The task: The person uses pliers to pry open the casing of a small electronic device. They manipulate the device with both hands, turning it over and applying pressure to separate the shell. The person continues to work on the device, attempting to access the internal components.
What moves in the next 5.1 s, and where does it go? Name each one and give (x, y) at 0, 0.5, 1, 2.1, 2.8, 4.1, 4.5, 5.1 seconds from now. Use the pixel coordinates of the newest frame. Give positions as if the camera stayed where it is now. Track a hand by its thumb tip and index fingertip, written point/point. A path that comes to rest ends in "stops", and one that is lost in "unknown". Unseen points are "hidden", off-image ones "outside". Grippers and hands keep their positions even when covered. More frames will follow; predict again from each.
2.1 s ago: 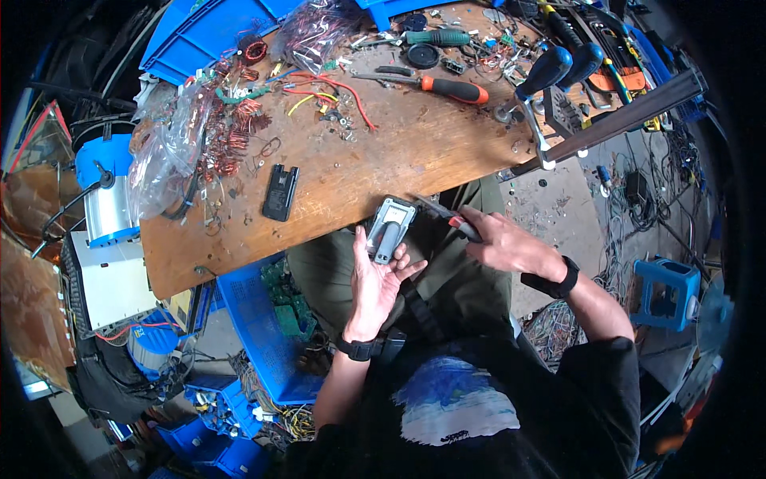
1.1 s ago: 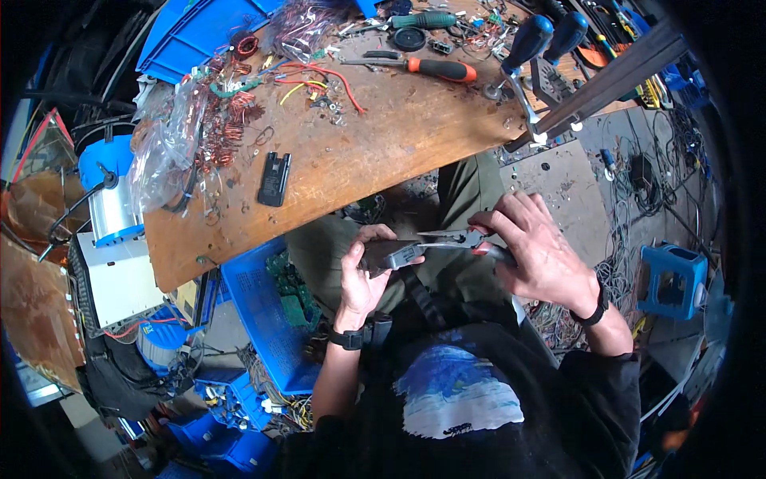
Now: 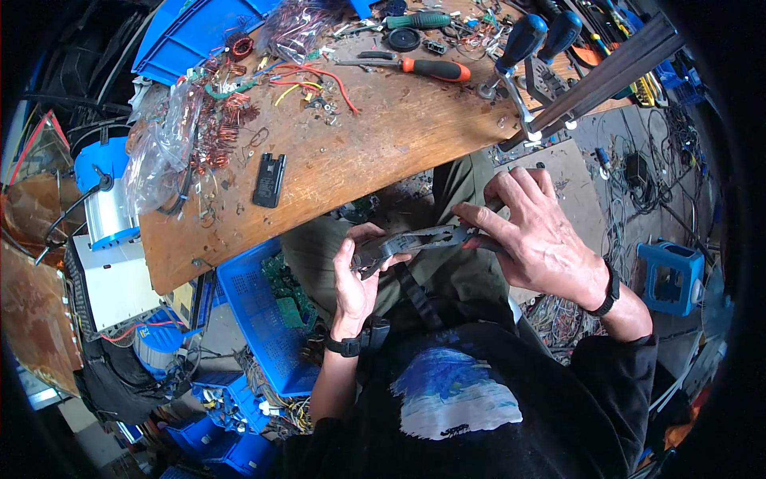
black and silver walkie-talkie body: (381, 251) (377, 251) (378, 256) (389, 248) (392, 252) (394, 257) (403, 269) (415, 264)
red and black needle-nose pliers: (463, 236) (459, 232) (449, 229) (477, 205) (452, 204) (441, 233) (445, 230) (441, 225)
left hand: (343, 240)/(376, 233) (344, 239)/(377, 230) (342, 244)/(373, 233) (341, 233)/(390, 230) (354, 260)/(354, 237) (396, 272)/(364, 226) (410, 286)/(378, 245) (417, 287)/(392, 247)
right hand: (497, 245)/(468, 209) (492, 237)/(471, 204) (490, 235)/(468, 206) (479, 239)/(465, 219) (426, 237)/(433, 216) (419, 283)/(417, 238) (429, 285)/(423, 235) (433, 274)/(424, 226)

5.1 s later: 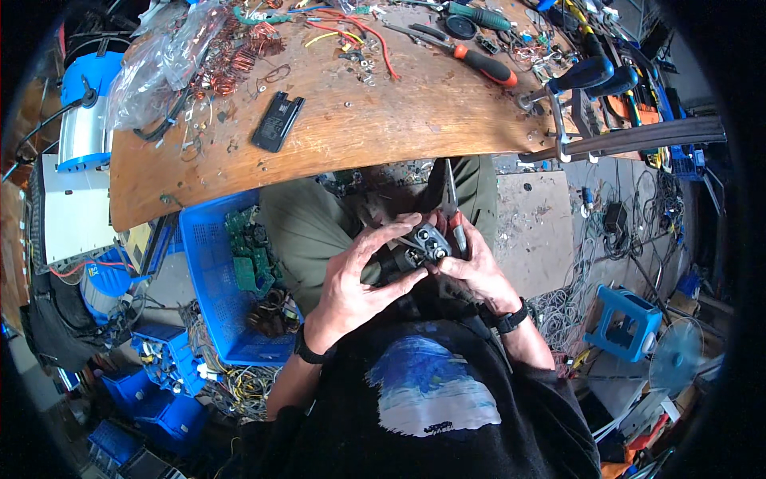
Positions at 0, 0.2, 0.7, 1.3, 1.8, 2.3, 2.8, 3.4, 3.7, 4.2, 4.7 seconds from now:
black and silver walkie-talkie body: (419, 249) (424, 243) (414, 257) (416, 252) (420, 248) (422, 248) (429, 252) (421, 252) (401, 252) (387, 258) (386, 253)
red and black needle-nose pliers: (451, 216) (444, 214) (426, 222) (435, 223) (439, 217) (440, 218) (435, 214) (438, 216) (423, 224) (411, 229) (445, 226)
left hand: (416, 273)/(406, 225) (402, 250)/(404, 228) (386, 236)/(389, 224) (389, 237)/(386, 222) (419, 263)/(401, 229) (415, 267)/(402, 234) (423, 274)/(402, 242) (404, 246)/(400, 220) (358, 219)/(397, 213) (366, 219)/(383, 217) (367, 217)/(383, 212)
right hand: (435, 263)/(429, 213) (446, 238)/(428, 216) (434, 243)/(409, 231) (430, 257)/(413, 232) (433, 251)/(420, 221) (433, 253)/(420, 224) (448, 250)/(422, 235) (439, 241)/(416, 229) (419, 239)/(409, 231) (401, 246)/(393, 241) (396, 280)/(422, 222)

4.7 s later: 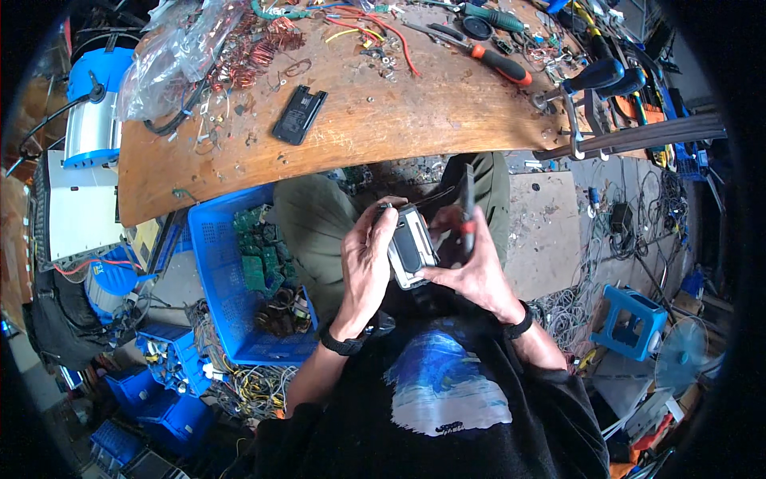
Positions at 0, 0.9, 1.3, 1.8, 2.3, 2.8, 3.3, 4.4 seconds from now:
black and silver walkie-talkie body: (409, 247) (418, 242) (424, 248) (421, 235) (420, 239) (416, 241) (417, 242) (424, 233)
red and black needle-nose pliers: (467, 220) (430, 251) (435, 237) (491, 224) (498, 212) (489, 214) (476, 220) (478, 229)
left hand: (391, 210)/(405, 206) (396, 204)/(418, 195) (384, 201)/(437, 224) (442, 248)/(405, 184) (435, 245)/(411, 193) (395, 205)/(416, 199) (400, 208)/(409, 197) (455, 257)/(425, 193)
right hand: (419, 273)/(444, 216) (428, 263)/(431, 231) (430, 253)/(430, 214) (449, 256)/(466, 212) (454, 238)/(468, 207) (447, 246)/(462, 216) (436, 263)/(448, 216) (446, 260)/(455, 249)

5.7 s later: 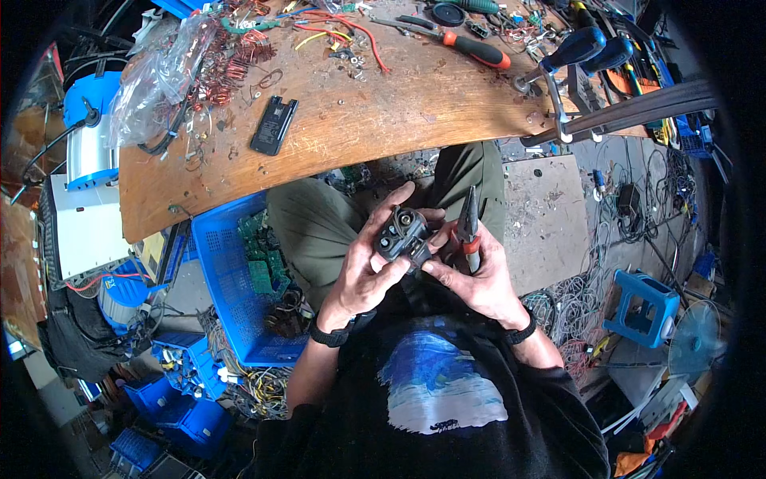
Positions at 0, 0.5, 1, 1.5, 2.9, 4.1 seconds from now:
black and silver walkie-talkie body: (403, 237) (402, 236) (402, 235) (380, 230) (348, 248) (308, 278)
red and black needle-nose pliers: (467, 236) (465, 235) (470, 227) (471, 224) (459, 192) (437, 71)
left hand: (413, 260)/(406, 185) (409, 252)/(407, 188) (421, 244)/(404, 194) (404, 232)/(392, 198) (364, 246)/(349, 213) (314, 275)/(307, 246)
right hand: (425, 268)/(436, 237) (424, 267)/(437, 239) (427, 265)/(438, 230) (431, 259)/(440, 228) (455, 220)/(458, 201) unknown

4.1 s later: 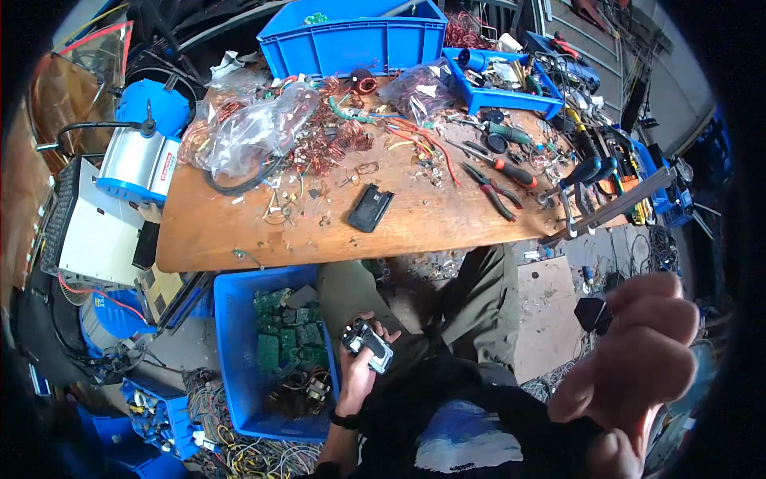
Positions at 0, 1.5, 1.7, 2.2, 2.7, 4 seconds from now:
black and silver walkie-talkie body: (369, 345) (453, 313) (445, 304) (448, 295) (464, 290) (470, 297)
left hand: (377, 342)/(369, 317) (458, 332)/(452, 286) (455, 327)/(442, 277) (454, 312)/(445, 269) (472, 303)/(452, 267) (475, 310)/(460, 272)
right hand: (554, 412)/(591, 428) (464, 318)/(466, 308) (460, 310)/(464, 300) (464, 300)/(462, 294) (473, 289)/(469, 285) (472, 300)/(468, 288)

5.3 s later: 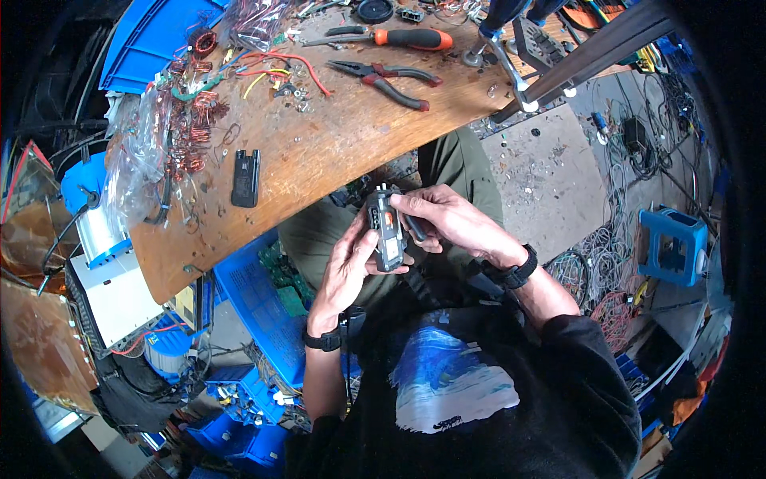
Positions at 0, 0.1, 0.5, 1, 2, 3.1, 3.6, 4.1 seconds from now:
black and silver walkie-talkie body: (387, 229) (385, 228) (390, 217) (402, 227) (403, 223) (391, 222) (386, 219) (386, 214)
left hand: (371, 229)/(377, 201) (370, 230)/(377, 201) (407, 254)/(380, 197) (411, 266)/(380, 202) (417, 256)/(389, 199) (394, 251)/(386, 207) (366, 232)/(384, 213) (366, 224)/(385, 207)
right hand: (395, 197)/(401, 230) (392, 196)/(399, 228) (403, 185)/(393, 211) (393, 211)/(391, 220) (404, 198)/(408, 223) (393, 187)/(404, 226) (395, 206)/(392, 217) (392, 202)/(393, 211)

